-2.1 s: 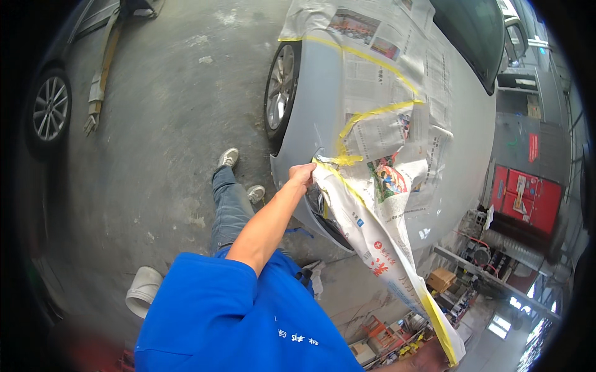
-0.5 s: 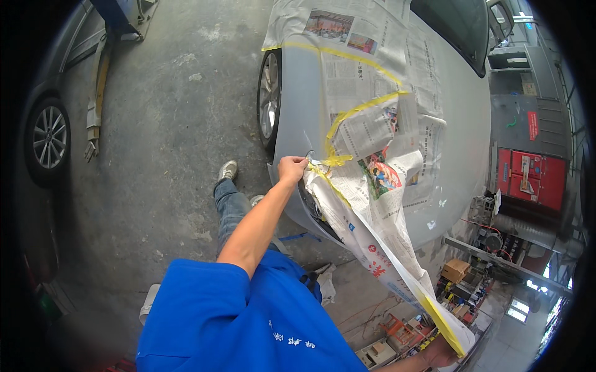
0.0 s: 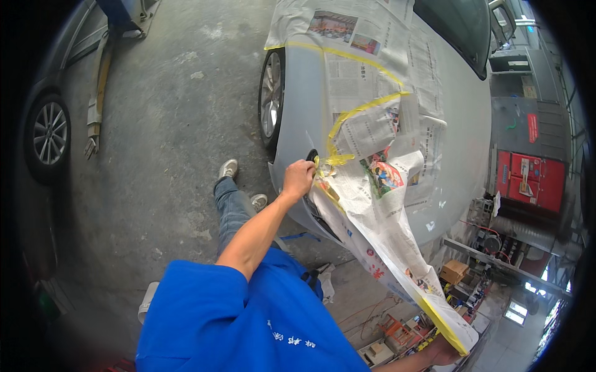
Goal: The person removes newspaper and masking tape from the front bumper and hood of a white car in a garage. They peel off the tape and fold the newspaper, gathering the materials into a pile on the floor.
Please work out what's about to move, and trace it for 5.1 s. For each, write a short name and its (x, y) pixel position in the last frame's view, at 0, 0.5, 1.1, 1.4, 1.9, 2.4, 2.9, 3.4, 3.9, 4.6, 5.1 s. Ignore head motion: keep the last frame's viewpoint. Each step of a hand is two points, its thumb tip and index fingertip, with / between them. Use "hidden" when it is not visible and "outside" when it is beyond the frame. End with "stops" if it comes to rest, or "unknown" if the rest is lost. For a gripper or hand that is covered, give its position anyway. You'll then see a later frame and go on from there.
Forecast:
newspaper masking sheet with yellow tape: (377, 209) (397, 199) (395, 176) (369, 143) (362, 139) (370, 146) (372, 145) (366, 144) (398, 141) (429, 94) (437, 51)
left hand: (313, 168)/(313, 165) (331, 168)/(336, 167) (344, 166)/(344, 165) (344, 161)/(344, 160) (351, 177)/(355, 175) (325, 221)/(324, 224) (325, 220)/(325, 224) (333, 207)/(333, 210) (389, 202)/(388, 201) (454, 208)/(454, 199) (427, 151)/(443, 137)
right hand: (475, 346)/(473, 342) (487, 337)/(487, 330) (431, 211)/(427, 207) (378, 161)/(374, 159) (360, 153)/(364, 151) (371, 152)/(375, 153) (369, 158)/(371, 157) (366, 156)/(372, 154) (413, 168)/(416, 159) (416, 171)/(423, 153) (469, 134)/(457, 113)

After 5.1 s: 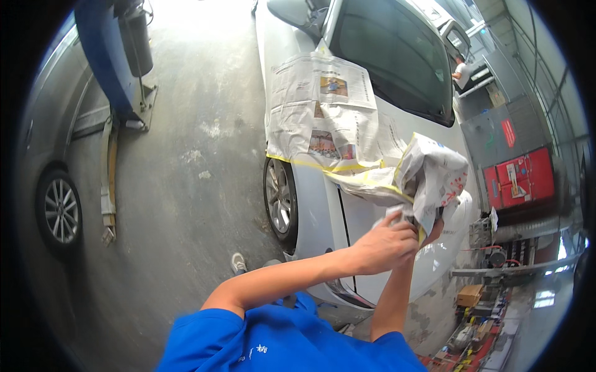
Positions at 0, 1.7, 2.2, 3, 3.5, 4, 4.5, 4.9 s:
newspaper masking sheet with yellow tape: (410, 175) (342, 93) (343, 90) (339, 94) (317, 88) (316, 80) (254, 72) (243, 46)
left hand: (406, 256)/(414, 246) (300, 57)/(301, 82) (305, 59)/(305, 85) (317, 89)/(318, 83) (278, 62)/(280, 66) (263, 47)/(263, 55) (208, 29)/(211, 36) (174, 19)/(178, 19)
right hand: (437, 221)/(428, 206) (313, 70)/(333, 71) (323, 80)/(335, 77) (294, 81)/(298, 80) (300, 166)/(285, 163) (292, 152)/(279, 152) (222, 122)/(212, 124) (205, 80)/(196, 87)

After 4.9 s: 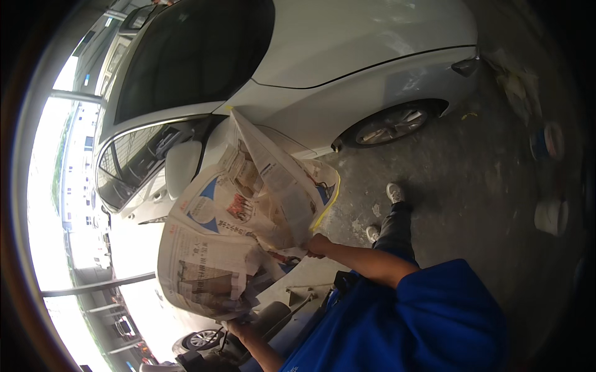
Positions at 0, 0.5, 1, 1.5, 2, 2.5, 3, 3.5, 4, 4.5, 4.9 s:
newspaper masking sheet with yellow tape: (244, 219) (262, 254) (257, 276) (258, 265) (221, 263) (228, 247) (227, 270) (242, 254) (266, 260) (318, 259) (455, 248)
left hand: (231, 308)/(228, 303) (267, 308)/(264, 309) (293, 299)/(296, 297) (280, 289)/(280, 289) (271, 284)/(269, 276) (282, 259)/(291, 251) (275, 293)/(227, 277) (272, 276)/(255, 257) (291, 277)/(277, 265) (314, 279)/(319, 266) (436, 263)/(461, 250)
right hand: (299, 247)/(308, 254) (291, 296)/(291, 292) (313, 308)/(310, 307) (317, 293)/(313, 289) (271, 267)/(261, 247) (264, 242)/(263, 229) (273, 258)/(262, 251) (275, 254)/(261, 249) (298, 288)/(251, 243) (329, 284)/(342, 212) (454, 277)/(482, 246)

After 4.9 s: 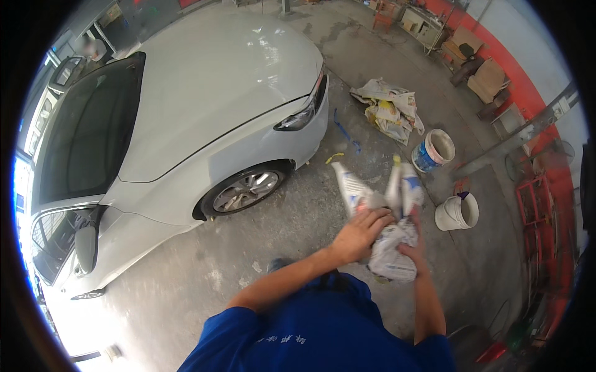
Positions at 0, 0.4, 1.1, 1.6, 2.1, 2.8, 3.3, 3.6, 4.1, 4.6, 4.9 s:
newspaper masking sheet with yellow tape: (386, 223) (453, 230) (457, 211) (475, 139) (465, 82) (428, 47) (427, 55) (409, 82) (386, 113) stops
left hand: (376, 242)/(392, 218) (341, 211)/(340, 210) (387, 104)/(384, 107) (409, 89)/(409, 90) (408, 64)/(408, 65) (442, 79)/(440, 79) (444, 95)/(443, 97) (433, 117)/(432, 120) (407, 141)/(409, 148) (405, 147)/(408, 153) (404, 148)/(404, 153)
right hand: (398, 247)/(409, 216) (466, 234)/(460, 230) (466, 204)/(467, 216) (476, 135)/(484, 142) (464, 84)/(473, 84) (437, 53)/(428, 40) (435, 59)/(424, 47) (417, 84)/(405, 75) (394, 115)/(381, 108) stops

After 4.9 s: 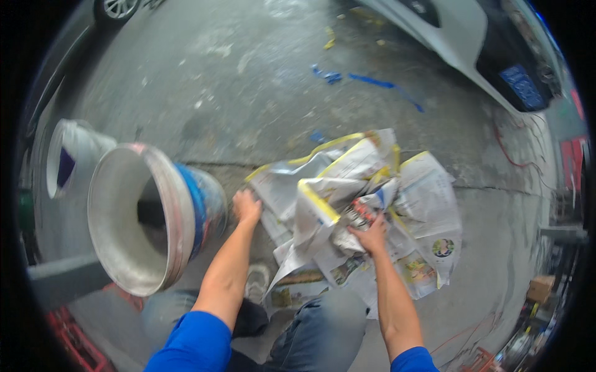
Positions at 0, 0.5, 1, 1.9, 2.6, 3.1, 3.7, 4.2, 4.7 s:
newspaper masking sheet with yellow tape: (361, 216) (359, 215) (374, 196) hidden hidden hidden hidden hidden hidden
pile of crumpled taped newspapers: (354, 219) (368, 220) (380, 232) (381, 241) (363, 228) (355, 220) (353, 215) (355, 211) (367, 222)
left hand: (259, 203)/(250, 195) (283, 198)/(283, 191) (364, 243)/(367, 240) (358, 277)/(378, 274) (357, 271)/(358, 266) (357, 251)/(353, 243) (334, 248)/(343, 225) (326, 243)/(333, 219) (330, 264)/(330, 241)
right hand: (349, 229)/(381, 210) (346, 230)/(378, 211) (362, 230)/(371, 221) (385, 257)/(380, 248) (357, 289)/(367, 276) (344, 265)/(352, 250) (348, 261)/(348, 215) (339, 251)/(337, 211) (348, 265)/(345, 245)

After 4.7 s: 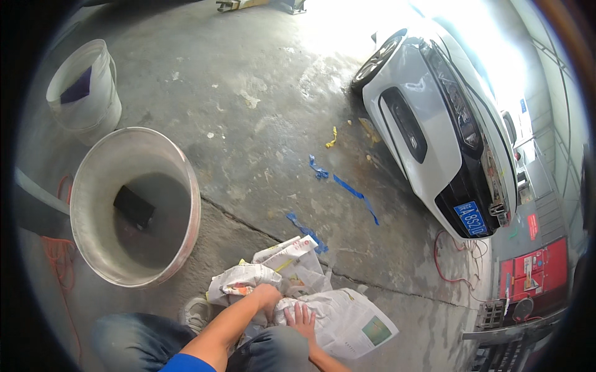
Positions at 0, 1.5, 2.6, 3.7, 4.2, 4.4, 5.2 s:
pile of crumpled taped newspapers: (303, 298) (321, 296) (434, 309) (413, 326) (346, 321) (332, 325) (391, 361)
left hand: (268, 321)/(272, 303) (291, 344)/(274, 301) (315, 269)/(258, 209) (500, 351)/(468, 336) (476, 360)/(425, 327) (455, 360)/(406, 327) outside
right hand: (283, 326)/(285, 309) (344, 317)/(365, 287) (479, 368)/(473, 338) (458, 340)/(466, 309) (444, 353)/(440, 293) outside/(429, 289) outside/(459, 334)

